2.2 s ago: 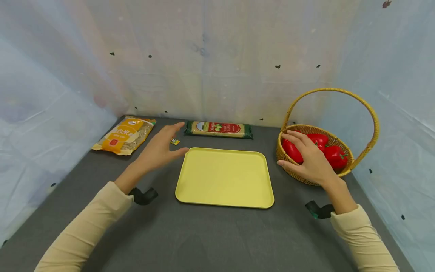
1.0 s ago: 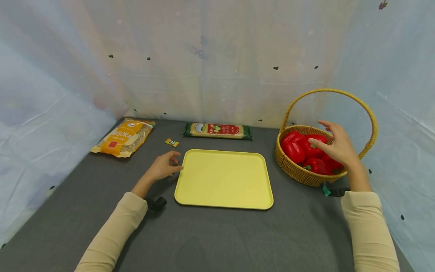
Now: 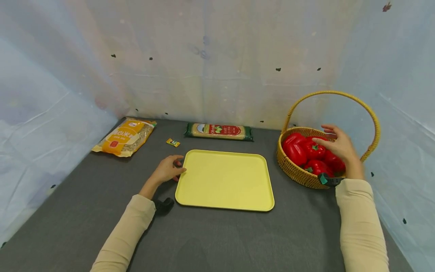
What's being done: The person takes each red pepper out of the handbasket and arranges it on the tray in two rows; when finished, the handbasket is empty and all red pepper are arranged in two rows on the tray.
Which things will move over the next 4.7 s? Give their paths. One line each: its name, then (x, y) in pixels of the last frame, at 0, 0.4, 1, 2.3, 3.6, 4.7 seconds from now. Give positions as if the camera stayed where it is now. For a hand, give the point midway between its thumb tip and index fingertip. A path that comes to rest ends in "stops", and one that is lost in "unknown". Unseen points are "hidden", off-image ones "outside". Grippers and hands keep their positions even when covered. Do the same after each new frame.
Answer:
red bell pepper: (313, 149) (313, 149) (315, 146) (319, 144) (242, 140) (204, 149)
right hand: (317, 132) (316, 136) (313, 141) (314, 141) (242, 134) (204, 143)

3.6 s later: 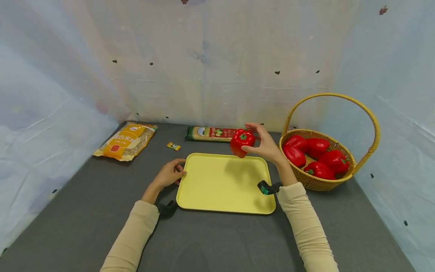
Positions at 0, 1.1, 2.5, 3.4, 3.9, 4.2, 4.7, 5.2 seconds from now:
red bell pepper: (242, 143) (205, 152) (201, 154) stops
right hand: (242, 137) (205, 146) (201, 152) (201, 152) (209, 152) (219, 151) (243, 145) (281, 134)

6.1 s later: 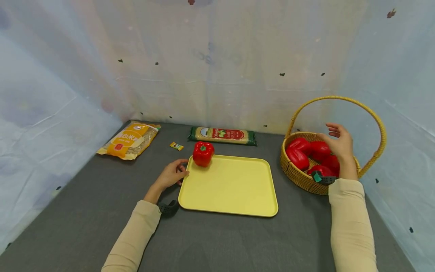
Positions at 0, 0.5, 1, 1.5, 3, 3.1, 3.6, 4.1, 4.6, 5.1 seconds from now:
red bell pepper: (319, 150) (319, 150) (319, 150) (318, 151) (321, 136) (320, 135) (301, 132) (271, 138) (247, 147) (235, 153)
right hand: (321, 128) (327, 131) (326, 137) (321, 142) (326, 130) (324, 128) (301, 125) (268, 132) (242, 143) (230, 148)

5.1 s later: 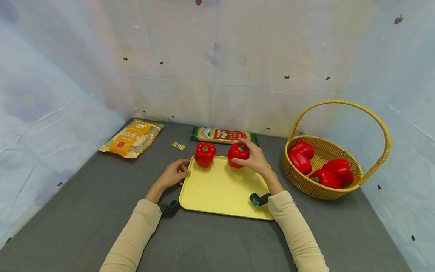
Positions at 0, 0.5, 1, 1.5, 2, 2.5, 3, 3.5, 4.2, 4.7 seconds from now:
right hand: (232, 149) (230, 151) (228, 154) (229, 153) (232, 150) (257, 143) (287, 141) (306, 135) (311, 141) (310, 146)

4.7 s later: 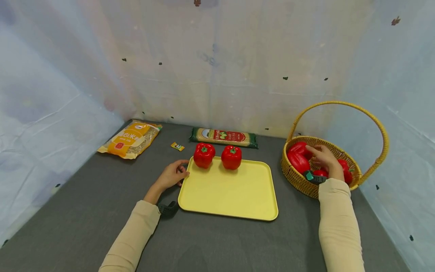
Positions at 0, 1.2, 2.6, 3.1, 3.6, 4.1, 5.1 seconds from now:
red bell pepper: (301, 149) (301, 147) (284, 140) (264, 154) (260, 160) stops
right hand: (309, 146) (305, 147) (287, 138) (266, 151) (260, 158) stops

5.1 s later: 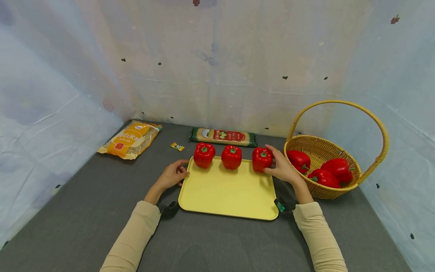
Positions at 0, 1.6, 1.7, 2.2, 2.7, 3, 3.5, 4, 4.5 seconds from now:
right hand: (262, 158) (293, 142) (297, 141) (305, 138) (303, 142) (304, 144) (302, 151) (300, 155) (299, 157)

